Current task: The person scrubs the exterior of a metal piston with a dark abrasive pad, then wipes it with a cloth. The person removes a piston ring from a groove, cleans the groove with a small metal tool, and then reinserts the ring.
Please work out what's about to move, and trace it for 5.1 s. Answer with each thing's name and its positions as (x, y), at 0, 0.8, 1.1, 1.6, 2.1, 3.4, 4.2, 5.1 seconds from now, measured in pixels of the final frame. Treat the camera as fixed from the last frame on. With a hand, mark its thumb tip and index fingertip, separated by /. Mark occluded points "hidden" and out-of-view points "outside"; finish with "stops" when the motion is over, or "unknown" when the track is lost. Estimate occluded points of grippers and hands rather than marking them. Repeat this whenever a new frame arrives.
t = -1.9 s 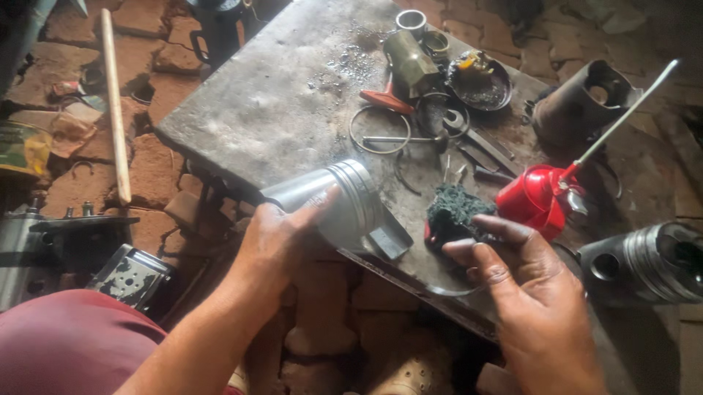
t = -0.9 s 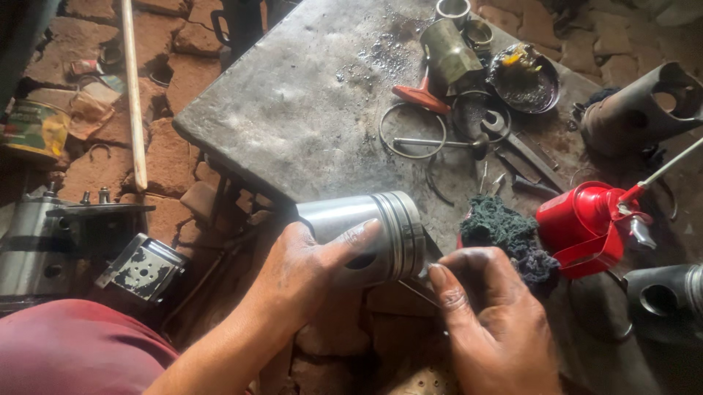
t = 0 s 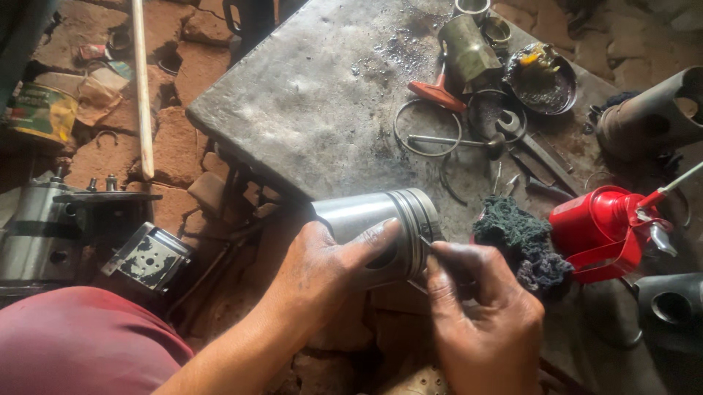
broken piston ring segment: (428, 245) (438, 290) (439, 283) (434, 312) hidden (421, 240) (441, 284) (444, 273)
right hand: (435, 267)/(441, 249) (419, 281)/(426, 241) (423, 274)/(429, 243) (417, 281)/(423, 254) (422, 273)/(429, 253) (427, 262)/(434, 244) (426, 257)/(430, 238) (453, 295)/(457, 244)

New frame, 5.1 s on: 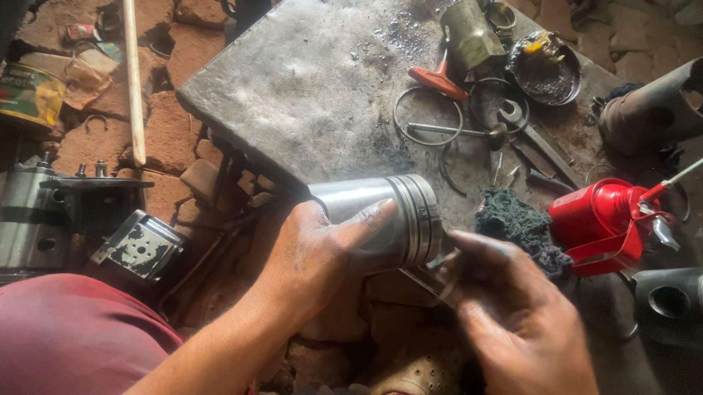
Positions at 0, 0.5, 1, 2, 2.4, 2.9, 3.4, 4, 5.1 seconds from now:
broken piston ring segment: (442, 263) (441, 263) (421, 222) (438, 315) (449, 322) (446, 323) (443, 316) (443, 315) (446, 327)
right hand: (450, 286)/(455, 234) (457, 270)/(464, 271) (429, 271)/(440, 222) (433, 232)/(436, 225) (445, 232)/(441, 215) (440, 232)/(437, 217) (439, 229)/(434, 214) (441, 227)/(437, 211) (442, 234)/(435, 220)

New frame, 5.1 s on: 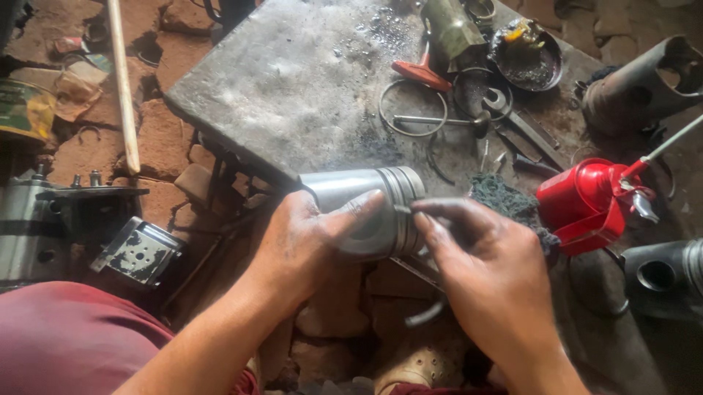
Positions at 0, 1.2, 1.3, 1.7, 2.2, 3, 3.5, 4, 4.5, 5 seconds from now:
broken piston ring segment: (432, 313) (424, 309) (418, 294) (416, 291) (422, 323) (402, 311) (400, 312) (401, 303) (397, 318) (407, 326)
left hand: (375, 200)/(389, 201) (369, 194)/(385, 196) (369, 194)/(386, 194) (372, 202)/(383, 208) (369, 196)/(384, 202) (366, 190)/(384, 192) (369, 192)/(387, 197) (363, 184)/(385, 193) (359, 183)/(377, 185) (364, 184)/(381, 190)
right hand: (424, 221)/(418, 209) (425, 224)/(421, 205) (420, 211)/(417, 193) (422, 210)/(420, 190) (427, 234)/(428, 214) (415, 220)/(415, 199) (417, 230)/(418, 208) (422, 223)/(424, 205) (416, 232)/(416, 214) (419, 237)/(417, 216)

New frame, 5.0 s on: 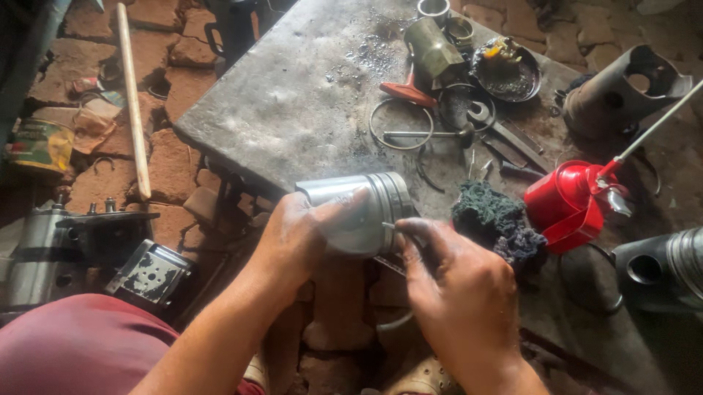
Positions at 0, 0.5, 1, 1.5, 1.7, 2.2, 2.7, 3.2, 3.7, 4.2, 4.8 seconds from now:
shiny silver piston: (355, 213) (355, 216) (358, 217) (358, 215) (358, 216) (361, 216) (355, 230) (379, 206) (363, 206) (359, 193) (329, 180)
broken piston ring segment: (402, 320) (419, 305) (428, 306) (449, 298) (458, 314) (471, 240) (496, 230) (531, 215) (585, 193) (487, 160) (447, 155)
left hand: (356, 194)/(374, 200) (362, 199)/(376, 197) (365, 201)/(377, 202) (361, 200)/(372, 200) (363, 202)/(376, 207) (363, 197)/(372, 203) (353, 221)/(364, 225) (359, 203)/(367, 207) (365, 183)/(369, 188) (356, 170)/(358, 186) (324, 154)/(332, 162)
right hand: (408, 239)/(406, 221) (417, 226)/(417, 210) (420, 226)/(417, 213) (455, 220)/(457, 208) (460, 238)/(462, 221) (499, 260)/(496, 246) (356, 220)/(348, 196) (315, 201)/(305, 180) (582, 116)/(564, 105) (493, 156)/(489, 147) (414, 199)/(440, 185)

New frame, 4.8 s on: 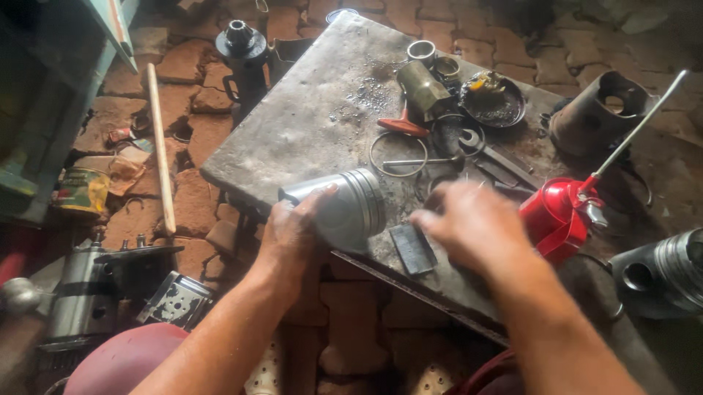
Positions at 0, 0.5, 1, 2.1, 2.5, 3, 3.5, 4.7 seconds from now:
shiny silver piston: (335, 207) (332, 209) (327, 204) (326, 193) (323, 187) (313, 171) (312, 161) (309, 161)
dark abrasive sandpaper piece: (413, 249) (392, 241) (407, 168) (392, 196) (378, 194) (381, 198) (399, 194) (401, 192)
left hand: (329, 186)/(337, 191) (328, 190)/(336, 199) (318, 179)/(325, 195) (316, 189)/(275, 189) (313, 187)/(272, 165) (304, 176)/(274, 159) (290, 162)/(278, 157) (290, 166)/(279, 165)
right hand: (412, 218)/(436, 204) (388, 254)/(404, 228) (404, 191)/(406, 179) (394, 197)/(385, 183) (381, 195)/(378, 187) (383, 195)/(380, 184) (401, 196)/(394, 181) (403, 194)/(398, 178)

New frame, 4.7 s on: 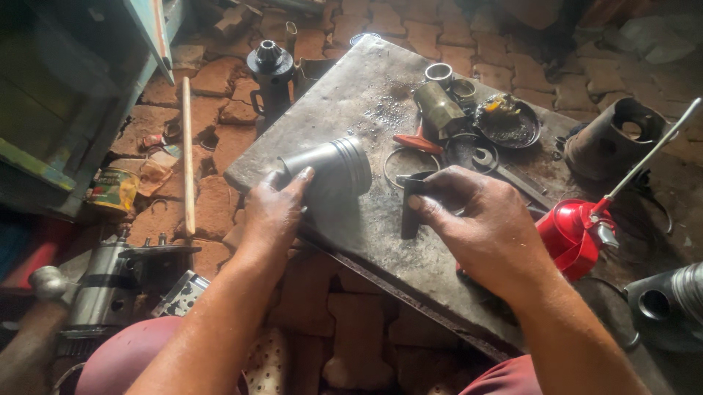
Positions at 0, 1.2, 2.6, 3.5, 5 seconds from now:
dark abrasive sandpaper piece: (413, 204) (396, 224) (434, 238) (431, 252) (443, 204)
left hand: (308, 175)/(298, 174) (392, 222)/(390, 198) (415, 238)/(404, 230) (421, 248)/(414, 247) (320, 188)/(308, 135)
right hand: (415, 206)/(411, 191) (396, 211)/(401, 183) (448, 212)/(439, 210) (439, 213)/(423, 227) (425, 208)/(423, 196)

